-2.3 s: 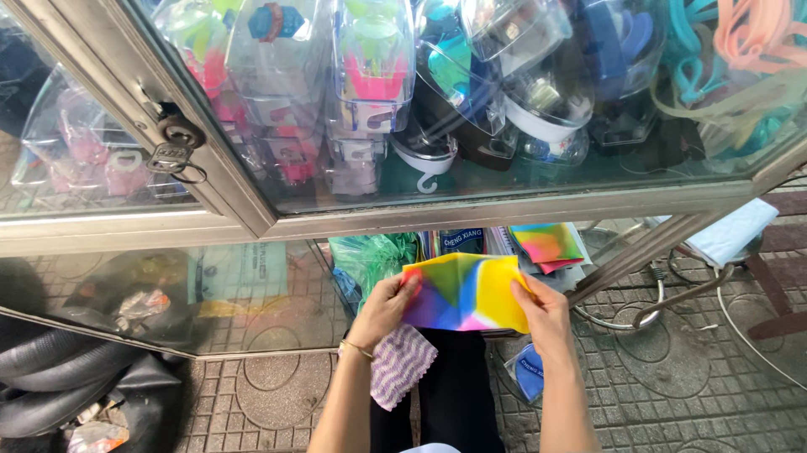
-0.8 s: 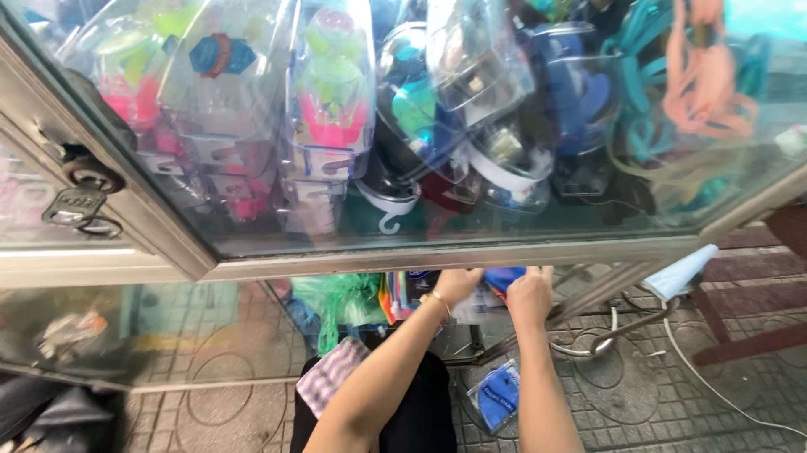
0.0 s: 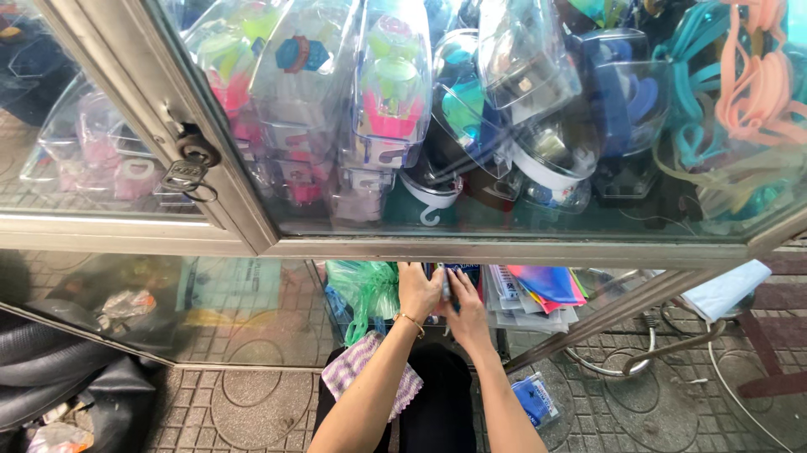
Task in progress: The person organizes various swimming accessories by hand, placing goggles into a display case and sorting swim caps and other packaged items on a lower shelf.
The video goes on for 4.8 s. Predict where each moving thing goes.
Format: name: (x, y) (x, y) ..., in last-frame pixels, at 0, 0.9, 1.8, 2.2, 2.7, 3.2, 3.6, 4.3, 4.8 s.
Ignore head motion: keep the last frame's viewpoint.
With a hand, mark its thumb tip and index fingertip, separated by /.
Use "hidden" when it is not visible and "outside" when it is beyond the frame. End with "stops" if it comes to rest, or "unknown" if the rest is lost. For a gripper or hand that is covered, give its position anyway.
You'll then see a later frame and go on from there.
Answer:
rainbow striped swim cap: hidden (457, 282) (420, 300) (417, 302) (452, 312) (496, 324) (464, 344) (468, 348) (437, 326)
packaged dark navy swim cap: (446, 283) (550, 279) (541, 280) stops
left hand: (440, 268)/(423, 251) (441, 273)/(426, 262) (395, 299)/(388, 297) (389, 315)/(383, 308) (422, 336)/(412, 311) (501, 382)/(475, 309) (441, 318)/(450, 309) (428, 308)/(433, 320) (416, 294)/(436, 298)
right hand: (445, 298)/(455, 268) (573, 275)/(570, 276) (454, 282)/(458, 273) (437, 270)/(446, 267) (504, 284)/(499, 282) (507, 316)/(506, 317) (485, 319)/(497, 299) (518, 312)/(515, 312) (437, 363)/(441, 347)

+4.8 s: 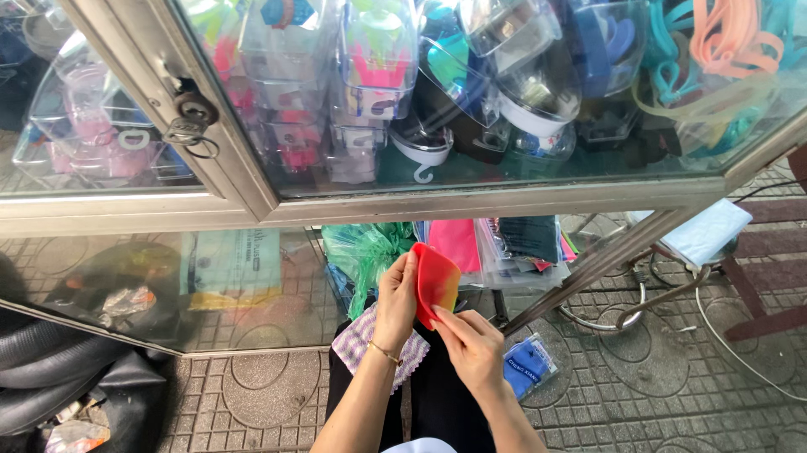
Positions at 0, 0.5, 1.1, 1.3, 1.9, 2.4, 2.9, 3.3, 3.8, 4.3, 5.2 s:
rainbow striped swim cap: (434, 284) (451, 287) (506, 261) (531, 245) (540, 242) (540, 242) (540, 242) (540, 242) hidden hidden hidden
packaged pink swim cap: (454, 242) (454, 242) (454, 242) (454, 242) (454, 242) (474, 240) (475, 247) (517, 243) (552, 228) (570, 211) (530, 222)
left hand: (412, 257)/(431, 260) (461, 293)/(458, 271) (502, 209)/(509, 202) (505, 197)/(507, 190) (454, 247)/(441, 232) (452, 237)/(431, 228) (440, 236)/(432, 246) (452, 264)/(456, 259) (495, 298)/(480, 255) (501, 279)/(523, 233) (449, 267)/(416, 240)
right hand: (437, 320)/(440, 303) (436, 323)/(440, 309) (522, 288)/(518, 278) (547, 256)/(543, 252) (513, 269)/(538, 250) (494, 295)/(500, 284) (487, 293)/(470, 287) (512, 264)/(516, 247) (539, 257)/(571, 247) (531, 273)/(561, 268) (471, 286)/(481, 271)

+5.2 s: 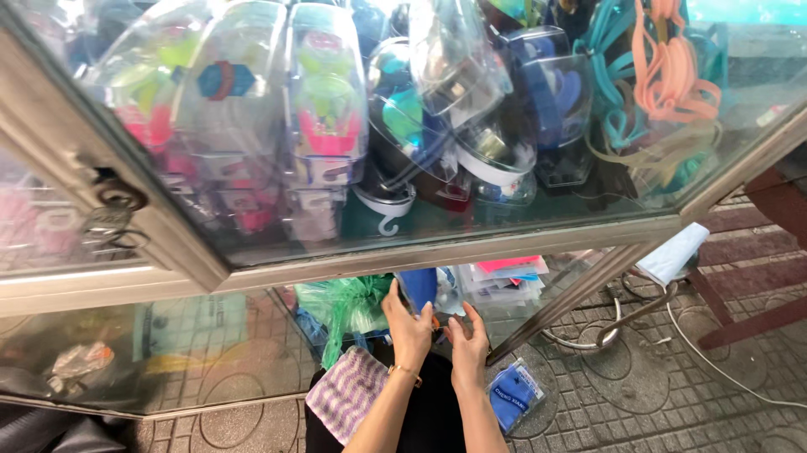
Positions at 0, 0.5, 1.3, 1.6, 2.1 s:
packaged blue-violet swim cap: (417, 287) (438, 283) (454, 282) (531, 261) (528, 260)
left hand: (429, 304)/(393, 279) (445, 301)/(419, 268) (414, 312)/(410, 303) (416, 317)/(411, 307) (417, 321)/(411, 306)
right hand: (452, 321)/(462, 304) (445, 327)/(459, 300) (475, 305)/(481, 296) (537, 263)/(534, 274) (526, 262)/(529, 257)

